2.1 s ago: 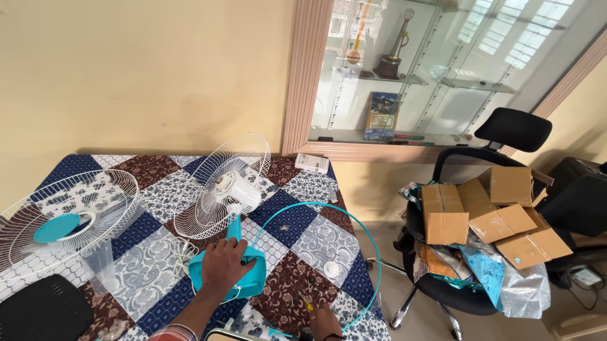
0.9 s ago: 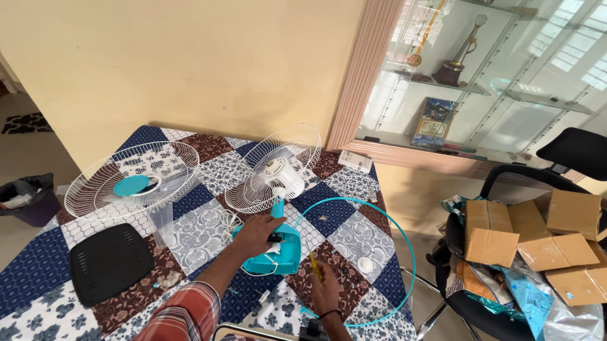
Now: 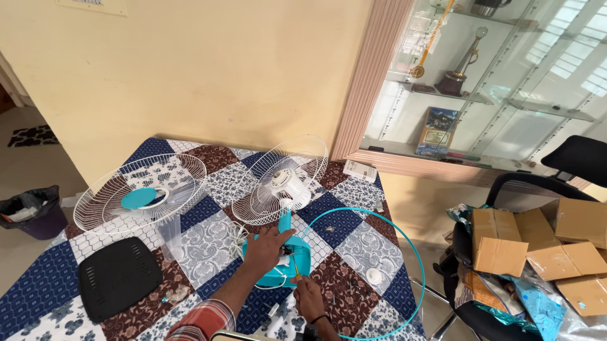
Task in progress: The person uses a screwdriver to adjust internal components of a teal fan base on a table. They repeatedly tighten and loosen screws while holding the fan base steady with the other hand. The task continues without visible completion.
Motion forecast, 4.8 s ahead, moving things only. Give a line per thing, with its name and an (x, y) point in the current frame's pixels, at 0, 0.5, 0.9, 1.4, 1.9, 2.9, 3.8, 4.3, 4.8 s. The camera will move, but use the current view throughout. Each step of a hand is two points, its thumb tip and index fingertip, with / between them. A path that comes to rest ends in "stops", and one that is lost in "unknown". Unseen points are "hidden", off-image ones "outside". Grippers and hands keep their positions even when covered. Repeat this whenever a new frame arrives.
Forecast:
right hand: (300, 277)/(291, 283) (299, 277)/(293, 281) (298, 276)/(291, 279) (291, 271)/(285, 273) (298, 278)/(303, 274) (302, 272)/(294, 271) (300, 273)/(292, 272) (298, 270)/(300, 264) (303, 281)/(305, 270)

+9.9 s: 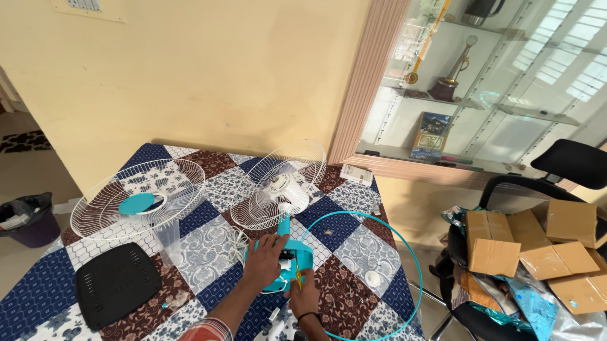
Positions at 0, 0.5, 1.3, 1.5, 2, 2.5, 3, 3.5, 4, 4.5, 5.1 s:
right hand: (293, 280)/(299, 275) (302, 291)/(301, 287) (300, 285)/(299, 283) (300, 287)/(299, 284) (301, 287)/(300, 283) (295, 288)/(299, 281) (302, 284)/(301, 277) (298, 290)/(304, 277) (295, 286)/(292, 282) (293, 283)/(300, 277) (301, 280)/(296, 279)

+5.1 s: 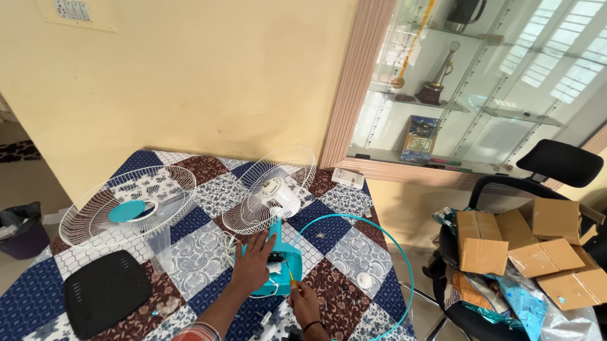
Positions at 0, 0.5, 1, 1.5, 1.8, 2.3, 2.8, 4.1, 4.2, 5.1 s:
right hand: (293, 284)/(288, 283) (294, 284)/(289, 283) (293, 285)/(287, 284) (291, 283)/(285, 283) (289, 286)/(295, 281) (291, 292)/(295, 281) (289, 294)/(283, 296) (298, 293)/(291, 295) (297, 297)/(294, 292) (294, 292)/(288, 290)

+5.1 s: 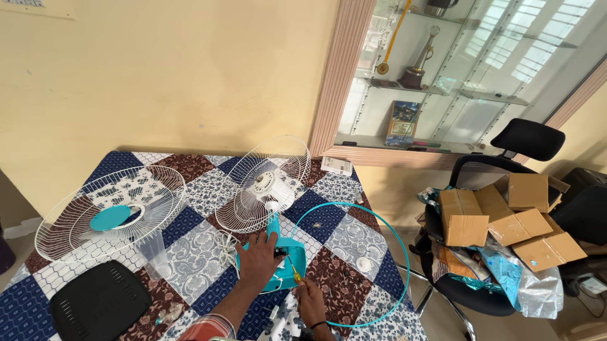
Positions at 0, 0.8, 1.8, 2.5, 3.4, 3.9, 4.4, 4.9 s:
right hand: (301, 282)/(294, 281) (303, 280)/(303, 274) (306, 279)/(303, 276) (301, 283)/(303, 275) (298, 284)/(292, 285) (289, 283)/(285, 280) (295, 267)/(300, 261) (302, 280)/(299, 282)

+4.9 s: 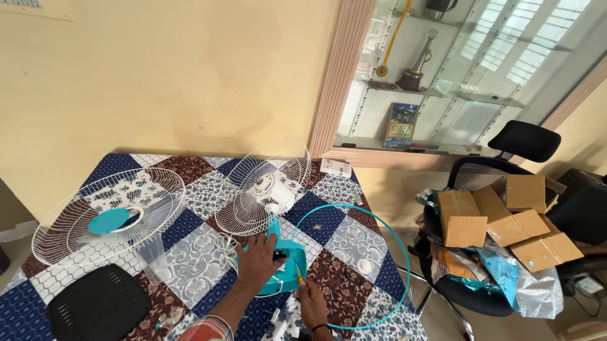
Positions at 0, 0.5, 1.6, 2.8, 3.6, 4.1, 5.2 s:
left hand: (283, 261)/(271, 239) (283, 261)/(270, 240) (283, 261)/(271, 238) (282, 262)/(270, 239) (284, 261)/(271, 240) (267, 265)/(272, 239) (266, 267)/(274, 240)
right hand: (302, 282)/(299, 283) (297, 286)/(291, 288) (296, 284)/(289, 288) (297, 284)/(300, 279) (297, 284)/(295, 285) (295, 283)/(297, 280) (296, 281)/(285, 282)

